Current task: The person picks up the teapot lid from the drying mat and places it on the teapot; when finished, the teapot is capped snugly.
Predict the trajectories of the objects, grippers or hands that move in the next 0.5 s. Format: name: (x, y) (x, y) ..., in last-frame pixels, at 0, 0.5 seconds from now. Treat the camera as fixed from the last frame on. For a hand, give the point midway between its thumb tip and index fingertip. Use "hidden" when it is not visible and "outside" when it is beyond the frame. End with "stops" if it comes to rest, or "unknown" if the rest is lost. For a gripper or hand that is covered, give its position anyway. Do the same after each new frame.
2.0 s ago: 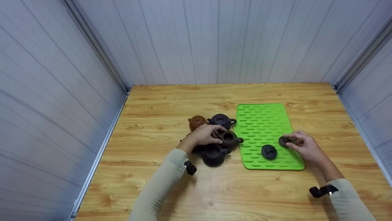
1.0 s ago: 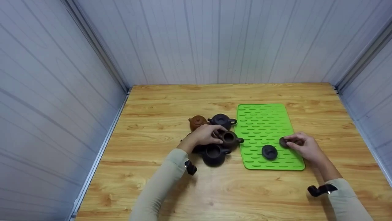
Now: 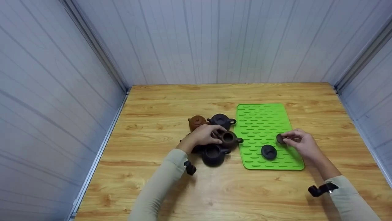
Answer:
small brown teapot lid: (282, 139) (272, 138)
right hand: (281, 136) (271, 136)

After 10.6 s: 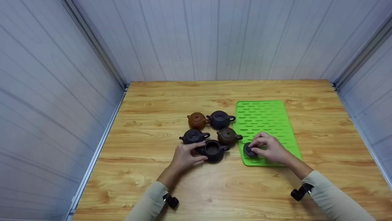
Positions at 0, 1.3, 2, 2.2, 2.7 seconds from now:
black teapot lid: (251, 149) (220, 144) (213, 147) stops
right hand: (248, 148) (217, 143) (211, 145) stops

